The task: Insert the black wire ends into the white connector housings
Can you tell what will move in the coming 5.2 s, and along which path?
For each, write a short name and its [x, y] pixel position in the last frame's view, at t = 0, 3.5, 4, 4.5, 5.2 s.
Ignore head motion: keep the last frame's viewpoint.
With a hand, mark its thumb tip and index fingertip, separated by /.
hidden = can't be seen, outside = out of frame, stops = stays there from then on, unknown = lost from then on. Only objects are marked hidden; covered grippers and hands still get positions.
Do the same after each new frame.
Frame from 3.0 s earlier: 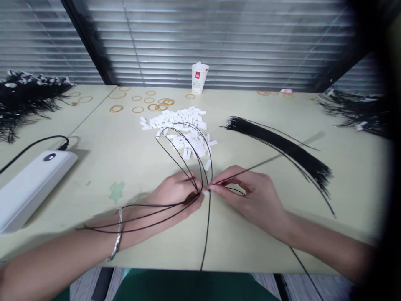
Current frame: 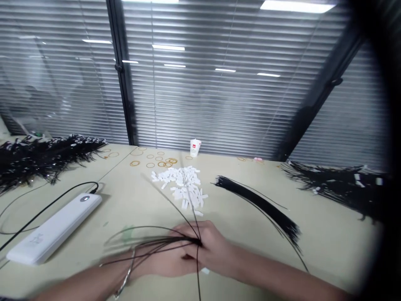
white connector housing: hidden hidden [185, 206] [192, 219] [194, 227]
right hand: [180, 252]/[168, 241] [270, 218]/[269, 213] [267, 212]/[270, 209] [271, 210]/[273, 206] [245, 189]/[244, 193]

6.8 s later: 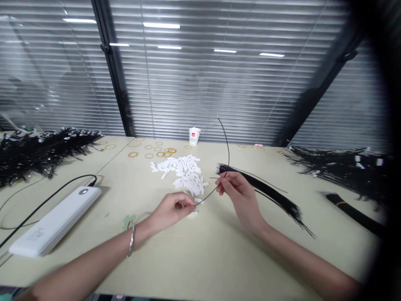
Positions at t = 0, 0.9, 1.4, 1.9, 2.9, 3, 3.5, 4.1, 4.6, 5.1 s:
white connector housing: [194, 213] [198, 219] [203, 223] [202, 222] [199, 222] [199, 222] [198, 224] [202, 221] stops
black wire: [228, 163] [202, 174] [196, 179] [196, 181] [195, 184] [195, 184] [189, 191] stops
left hand: [196, 207]/[195, 210] [193, 222]/[199, 201] [196, 225]/[199, 202] [195, 225]/[200, 204] [197, 224]/[201, 204] [197, 224]/[201, 204] [196, 224]/[201, 204] [195, 224]/[200, 207] stops
right hand: [224, 180]/[223, 179] [203, 207]/[200, 212] [203, 214]/[201, 221] [203, 218]/[203, 223] [203, 218]/[202, 224] [203, 218]/[202, 224] [201, 221]/[204, 230] [220, 178]/[216, 175] [224, 173]/[218, 172] [240, 171]/[236, 165]

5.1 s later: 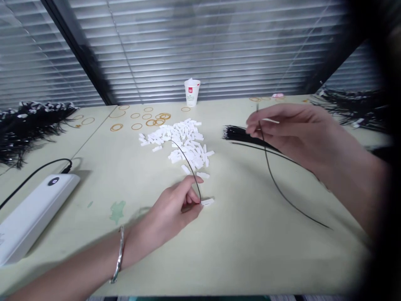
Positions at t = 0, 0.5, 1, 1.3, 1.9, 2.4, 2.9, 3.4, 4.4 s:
white connector housing: [207, 201] [207, 202] [206, 203] [204, 202] [205, 203] [204, 206] [201, 213] [207, 202] [209, 206]
black wire: [279, 191] [255, 169] [264, 198] [262, 200] [262, 203] [260, 228] [232, 254] [224, 248] [218, 248]
left hand: [199, 205]/[204, 187] [200, 206]/[205, 185] [200, 205]/[205, 185] [200, 206]/[205, 185] [201, 206]/[206, 186] [199, 205]/[205, 184] [197, 207]/[204, 182] [199, 204]/[204, 192] [199, 208]/[200, 204]
right hand: [264, 131]/[258, 122] [212, 190]/[207, 190] [209, 196]/[205, 200] [207, 199]/[204, 202] [208, 199]/[205, 202] [209, 203]/[204, 208] [210, 209]/[194, 212] [243, 145]/[243, 146] [211, 183]/[210, 190]

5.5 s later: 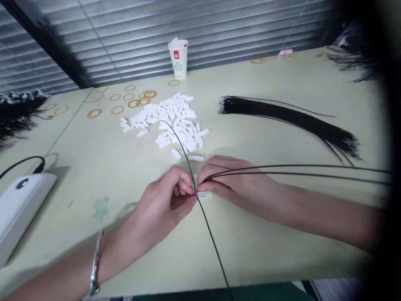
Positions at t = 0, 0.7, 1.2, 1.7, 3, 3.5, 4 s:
black wire: [182, 146] [180, 149] [180, 146] [178, 155] stops
black wire: [294, 166] [266, 123] [207, 121] [251, 135] [214, 150] [203, 147] [202, 146]
black wire: [294, 174] [285, 216] [290, 205] [238, 245] [294, 215] [271, 150] [291, 163]
right hand: [201, 184]/[202, 192] [204, 192]/[196, 194] [205, 187]/[197, 193] [206, 189]/[199, 195] [211, 166]/[212, 174] [205, 189]/[204, 195] [204, 188]/[208, 194]

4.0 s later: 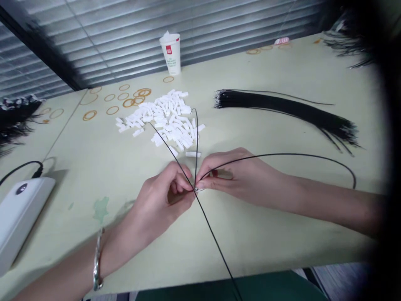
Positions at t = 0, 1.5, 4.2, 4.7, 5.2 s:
white connector housing: [200, 190] [196, 189] [206, 220] [191, 193] [218, 240]
black wire: [217, 244] [228, 240] hidden hidden hidden
black wire: [197, 142] [187, 141] hidden hidden hidden
black wire: [285, 154] [284, 176] hidden hidden hidden
right hand: [200, 183]/[204, 189] [201, 184]/[202, 193] [218, 235]/[215, 246] [198, 223]/[190, 211] [238, 64]/[200, 103]

